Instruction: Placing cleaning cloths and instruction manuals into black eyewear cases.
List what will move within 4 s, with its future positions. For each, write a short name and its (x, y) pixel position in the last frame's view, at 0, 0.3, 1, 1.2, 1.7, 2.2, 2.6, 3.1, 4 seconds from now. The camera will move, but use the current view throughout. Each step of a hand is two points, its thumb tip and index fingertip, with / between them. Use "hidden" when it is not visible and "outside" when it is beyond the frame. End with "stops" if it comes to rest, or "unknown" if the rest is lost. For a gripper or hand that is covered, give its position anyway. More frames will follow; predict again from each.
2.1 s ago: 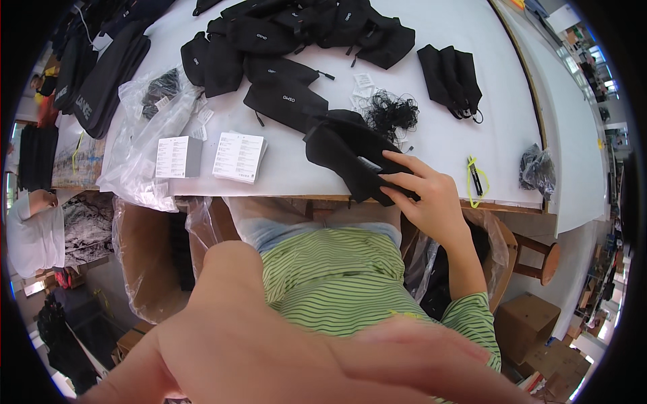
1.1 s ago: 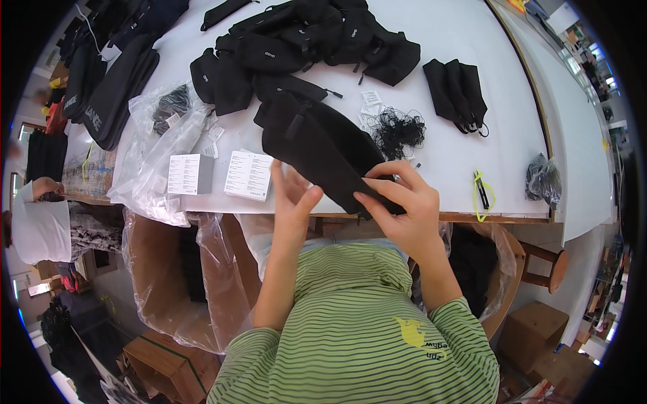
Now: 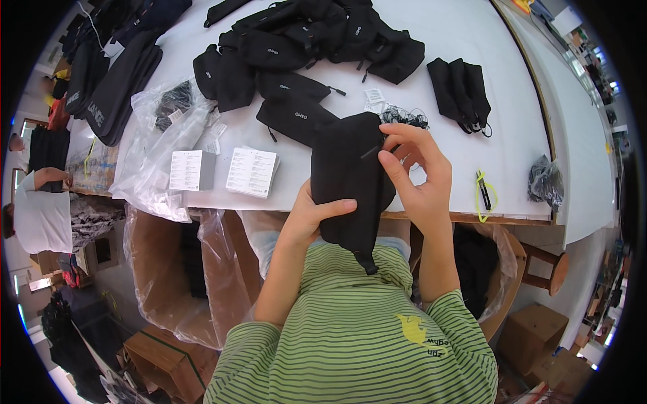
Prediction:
black zippered eyewear pouch: (350, 184) (317, 166) (296, 169) (297, 171) (306, 170) (305, 171) (314, 173) (312, 172) (340, 174)
left hand: (354, 202)/(348, 172) (324, 187)/(324, 162) (293, 182)/(289, 157) (291, 181)/(288, 158) (299, 180)/(299, 159) (295, 178)/(300, 162) (301, 178)/(312, 161) (307, 184)/(311, 162) (329, 230)/(341, 214)
right hand: (382, 155)/(384, 130) (380, 178)/(379, 168) (356, 207)/(359, 205) (359, 205)/(362, 203) (357, 208)/(360, 203) (361, 212)/(366, 206) (360, 212)/(365, 206) (364, 215)/(367, 206) (367, 190)/(366, 188)

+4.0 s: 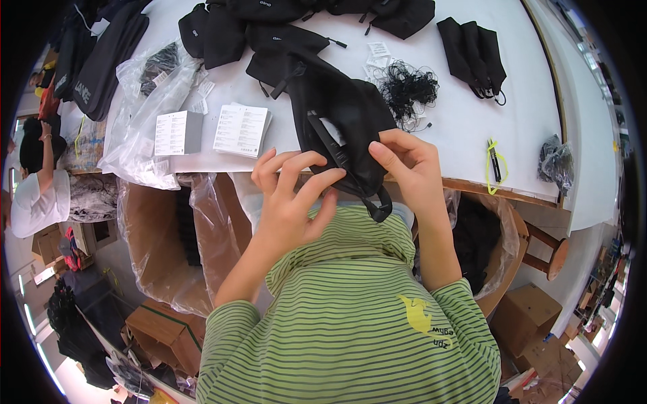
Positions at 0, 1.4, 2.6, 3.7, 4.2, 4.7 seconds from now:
black zippered eyewear pouch: (339, 129) (362, 117) (366, 119) (370, 117) (372, 122) (373, 122)
black thread snips with yellow cord: (494, 163) (494, 163) (494, 163) (494, 159) (504, 166) (399, 161)
left hand: (326, 193)/(339, 175) (345, 168)/(339, 152) (340, 166)/(339, 152) (340, 154)/(334, 151) (344, 160)/(341, 155) (347, 162)/(346, 156)
right hand: (370, 149)/(369, 147) (362, 153)/(360, 151) (356, 163)/(362, 156) (493, 165)/(500, 163) (500, 177)/(507, 175) (407, 168)/(410, 149)

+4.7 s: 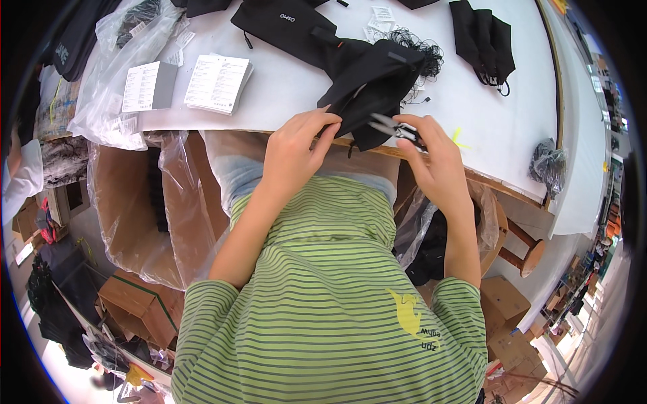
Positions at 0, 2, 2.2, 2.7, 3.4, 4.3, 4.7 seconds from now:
black zippered eyewear pouch: (369, 86) (366, 87) (372, 90) (368, 86) (330, 124) (331, 161) (323, 142)
black thread snips with yellow cord: (398, 130) (445, 108) (463, 114) stops
left hand: (333, 127)/(333, 119) (331, 126)/(329, 122) (330, 138)/(327, 137) (320, 166)/(315, 161) (291, 142)/(278, 125) (326, 161)/(332, 137) (321, 141)/(326, 125)
right hand: (402, 141)/(407, 121) (426, 111)/(429, 106) (464, 113)/(471, 110) (376, 105)/(386, 107) (364, 133)/(380, 132) (381, 119)/(390, 102) (357, 153)/(359, 140)

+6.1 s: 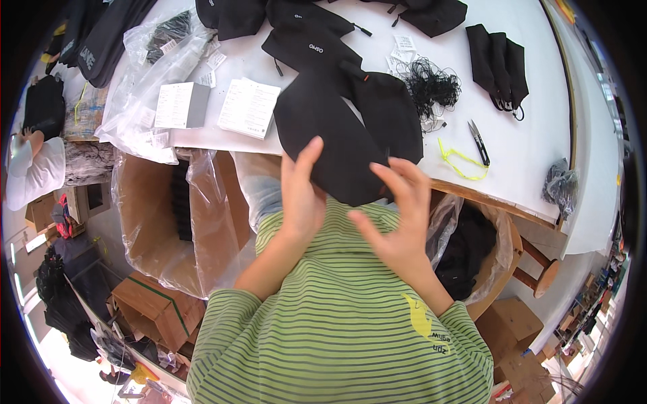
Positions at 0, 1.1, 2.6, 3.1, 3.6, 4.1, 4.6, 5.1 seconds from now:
black zippered eyewear pouch: (329, 139) (517, 77) (525, 78) stops
black and white printed tag card: (174, 106) (174, 106) (190, 128) (240, 128) (288, 146) (358, 165) (347, 172) (347, 189)
thin black tag string: hidden hidden (470, 53) (465, 142) (462, 144) (468, 130) (385, 162) (379, 172)
left hand: (316, 141)/(312, 123) (228, 102)/(212, 89) (190, 128)/(178, 121) (262, 143)/(255, 109) (310, 159)/(308, 136) (367, 173)/(362, 148) (357, 173)/(357, 152) (355, 184)/(361, 167)
right hand: (362, 207)/(382, 167) (527, 91)/(532, 99) (481, 60)/(481, 59) (478, 152)/(483, 150) (482, 143)/(489, 148) (469, 138)/(468, 142) (383, 168)/(387, 165) (379, 180)/(386, 174)

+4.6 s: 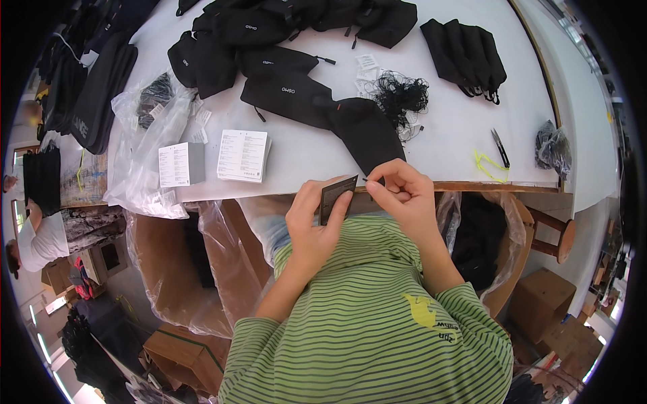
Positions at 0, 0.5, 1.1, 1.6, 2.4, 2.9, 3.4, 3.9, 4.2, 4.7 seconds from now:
black zippered eyewear pouch: (367, 134) (367, 134) (367, 134) (367, 134) (313, 168) (338, 167) (345, 159) (350, 151) (331, 161) (328, 166)
black and white printed tag card: (338, 198) (341, 213) (347, 237) (379, 218) (372, 235) hidden hidden hidden hidden hidden
thin black tag string: (370, 181) (366, 191) (361, 215) (376, 195) (384, 229) hidden hidden hidden (346, 197) (348, 212)
left hand: (348, 196)/(343, 178) (348, 207)/(349, 191) (354, 217)/(355, 211) (361, 166)/(360, 158) (293, 175)/(298, 176) (345, 221)/(348, 204) (348, 220)/(345, 210) (343, 216)/(340, 208) (324, 215)/(319, 212) (333, 228)/(331, 221)
right hand: (369, 186)/(373, 183) (367, 199)/(372, 192) (363, 223)/(367, 213) (380, 202)/(381, 203) (386, 239)/(390, 238) (365, 212)/(365, 207) (367, 209)/(361, 204) (363, 202)/(363, 199) (372, 197)/(374, 188) (360, 205)/(368, 197)

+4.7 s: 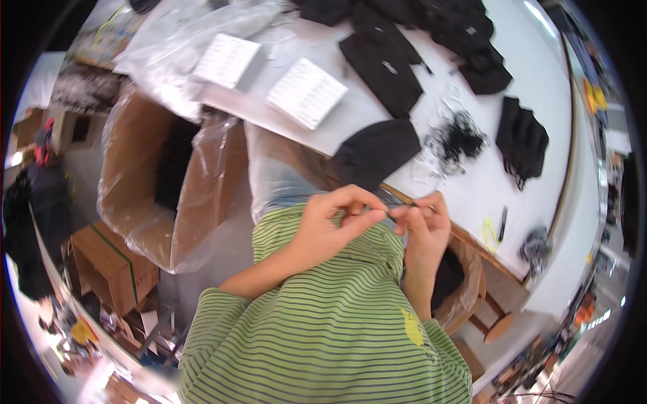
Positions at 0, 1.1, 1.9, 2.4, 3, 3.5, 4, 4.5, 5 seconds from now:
black zippered eyewear pouch: (374, 155) (374, 155) (383, 168) (391, 164) (391, 159) (387, 153) (391, 176) (399, 174) (396, 172)
black and white printed tag card: hidden hidden hidden (447, 202) (433, 215) (474, 238) (479, 193) (474, 197) (413, 181)
thin black tag string: (396, 209) (393, 208) (427, 224) (459, 227) (455, 216) (453, 208) (447, 213) hidden hidden
left hand: (377, 216)/(378, 209) (392, 216)/(388, 212) (392, 175)/(409, 185) (381, 163)/(393, 160) (388, 163)/(395, 154) (388, 157)/(393, 150) (389, 188)/(397, 179) (395, 188)/(403, 178) (392, 198)/(401, 187)
right hand: (409, 208)/(417, 205) (403, 211)/(398, 209) (443, 227)/(433, 229) (478, 231)/(468, 234) (423, 218)/(445, 207) (471, 243)/(474, 237) (492, 194)/(481, 188) (484, 196)/(473, 201) (419, 191)/(422, 192)

